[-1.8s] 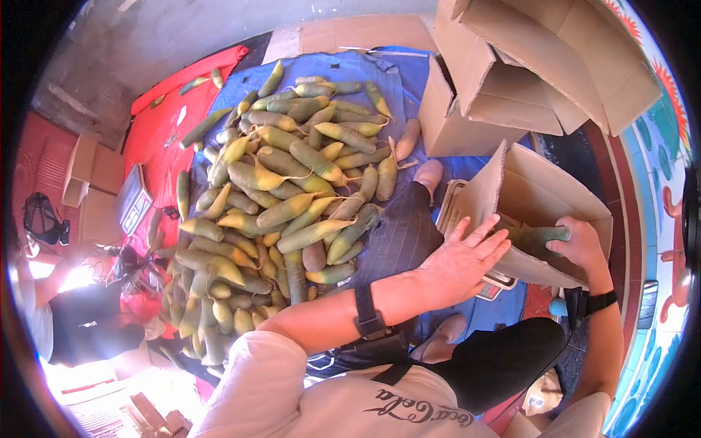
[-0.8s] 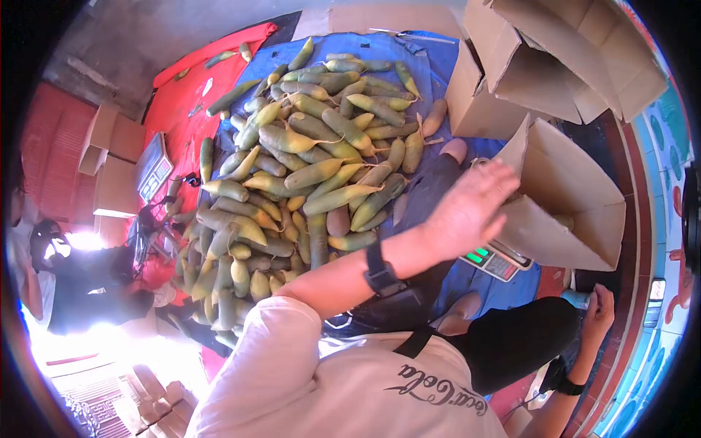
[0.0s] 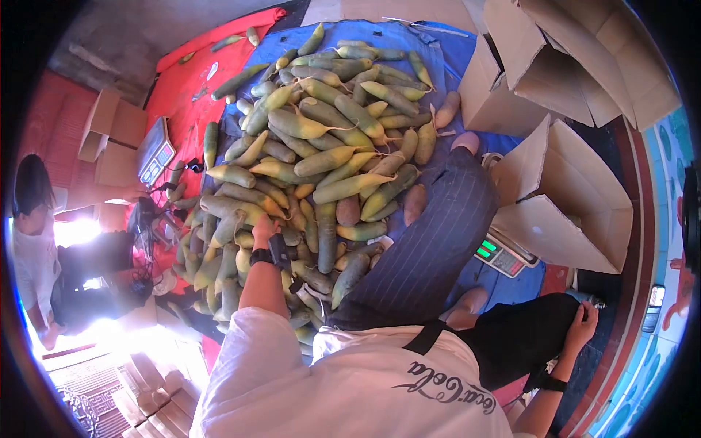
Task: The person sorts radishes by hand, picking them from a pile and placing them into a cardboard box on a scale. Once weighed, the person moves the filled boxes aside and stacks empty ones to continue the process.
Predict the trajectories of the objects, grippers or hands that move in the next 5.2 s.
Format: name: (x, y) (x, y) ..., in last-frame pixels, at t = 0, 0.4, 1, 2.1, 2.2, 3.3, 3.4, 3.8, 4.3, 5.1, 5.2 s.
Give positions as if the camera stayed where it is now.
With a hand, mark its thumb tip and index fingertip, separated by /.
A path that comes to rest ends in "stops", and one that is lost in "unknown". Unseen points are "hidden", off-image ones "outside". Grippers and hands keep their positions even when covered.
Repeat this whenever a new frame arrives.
thick green radish: (233, 209) (234, 210) (286, 220) (357, 198) (357, 198) (480, 326) (476, 333) (558, 267) (596, 213) (565, 223) (565, 223)
left hand: (267, 213)/(264, 212) (251, 209)/(260, 223) (279, 222)/(297, 237) (364, 200)/(368, 205) (365, 198)/(368, 205) (443, 379)/(474, 319) (451, 381)/(477, 325) (511, 248)/(517, 236) (526, 249)/(553, 200) (520, 243)/(543, 206) (518, 243)/(542, 209)
right hand: (583, 308)/(585, 304) (583, 304)/(584, 301) (582, 303)/(584, 300) (582, 313)/(584, 311) (583, 314)/(584, 311) (526, 332)/(532, 321) (521, 336)/(524, 324) (589, 311)/(616, 288) (613, 249)/(626, 220) (607, 239)/(607, 222) (609, 241)/(611, 225)

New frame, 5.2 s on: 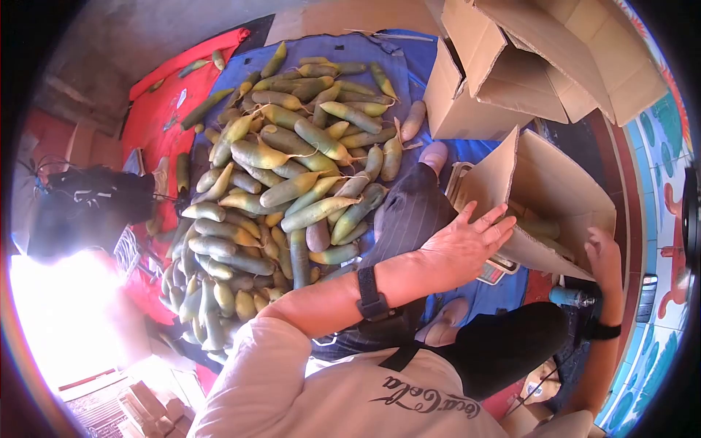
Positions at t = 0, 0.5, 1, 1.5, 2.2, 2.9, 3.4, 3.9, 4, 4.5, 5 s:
long green radish with yellow tip: (315, 212) (315, 212) (321, 210) (320, 211) (344, 233) (438, 302) (449, 348) (510, 345) (542, 341) (597, 229) (547, 215)
left hand: (483, 267)/(508, 230) (453, 249)/(467, 215) (307, 226)/(294, 205) (306, 237)/(292, 218) (334, 268)/(320, 252) (387, 351)/(400, 305) (399, 364)/(421, 332) (439, 342)/(457, 307) (441, 325)/(458, 300) (434, 308)/(449, 295) (436, 306)/(451, 295)
right hand: (589, 247)/(591, 230) (583, 316)/(587, 309) (573, 321)/(575, 315) (572, 321)/(573, 316) (571, 323)/(572, 319) (536, 339)/(558, 305) (508, 359)/(520, 346) (593, 369)/(577, 361) (628, 352)/(608, 351) (641, 251)/(630, 248) (590, 226)/(584, 233)

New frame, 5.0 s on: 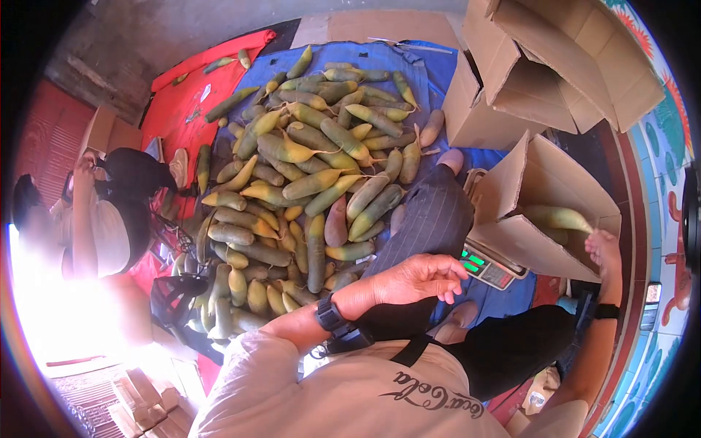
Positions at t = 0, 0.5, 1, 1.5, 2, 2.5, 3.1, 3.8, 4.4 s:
plump green radish with yellow tip: (311, 183) (311, 183) (317, 182) (310, 201) (349, 217) (440, 329) (536, 330) (579, 224) (546, 215)
left hand: (454, 288)/(467, 279) (377, 206)/(385, 201) (306, 201)/(297, 179) (317, 224)/(299, 219) (329, 239)/(342, 230) (408, 335)/(429, 308) (450, 298)/(464, 283) (446, 287)/(461, 283) (443, 293)/(461, 284)
right hand: (596, 229)/(591, 237) (605, 253)/(602, 254) (594, 317)/(593, 317) (580, 310)/(577, 311) (570, 296)/(568, 294) (508, 330)/(523, 311) (588, 339)/(575, 347) (612, 213)/(605, 221) (610, 243)/(607, 254)

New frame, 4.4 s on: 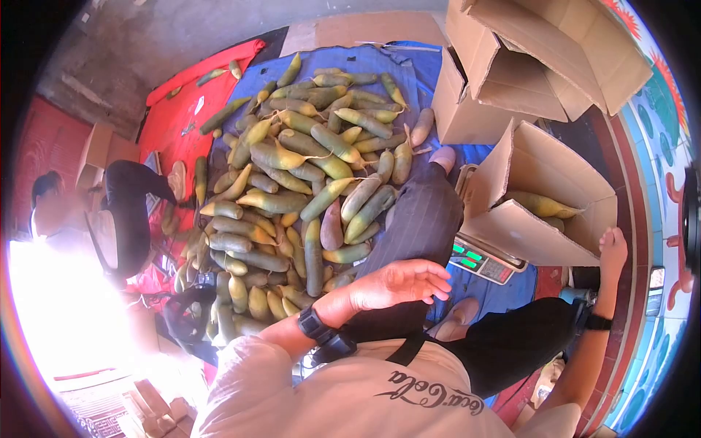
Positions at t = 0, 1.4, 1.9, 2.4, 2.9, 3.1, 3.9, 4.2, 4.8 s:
green radish with long root: (324, 199) (332, 189) (335, 197) (338, 223) (336, 206) (371, 235) (434, 342) (527, 348) (612, 222)
left hand: (431, 288)/(450, 279) (342, 200)/(324, 183) (333, 208)/(327, 190) (334, 236)/(339, 199) (351, 230)/(335, 194) (373, 258)/(377, 217) (419, 355)/(456, 331) (447, 328)/(467, 295) (438, 269)/(438, 267)
right hand: (608, 229)/(605, 241) (588, 306)/(587, 309) (587, 301)/(585, 306) (587, 304)/(584, 310) (567, 290)/(566, 286) (546, 298)/(551, 288) (481, 375)/(489, 370) (567, 369)/(556, 372) (659, 213)/(651, 207)

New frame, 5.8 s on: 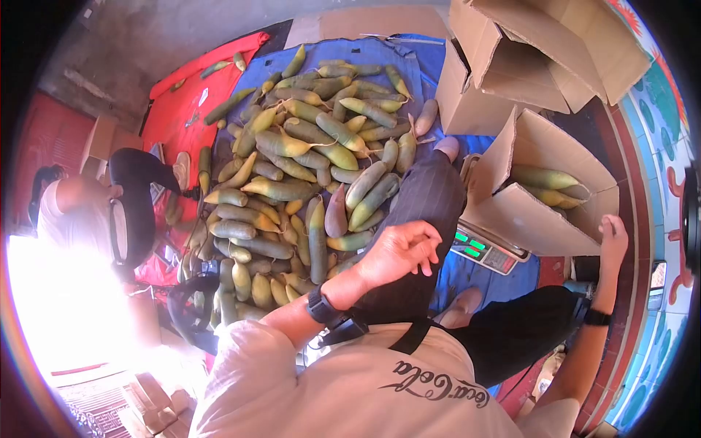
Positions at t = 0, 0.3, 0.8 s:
left hand: (434, 242)/(439, 243) (339, 206)/(347, 208) (324, 221)/(327, 220)
right hand: (605, 220)/(603, 218) (613, 281)/(612, 277) (597, 320)/(591, 321)

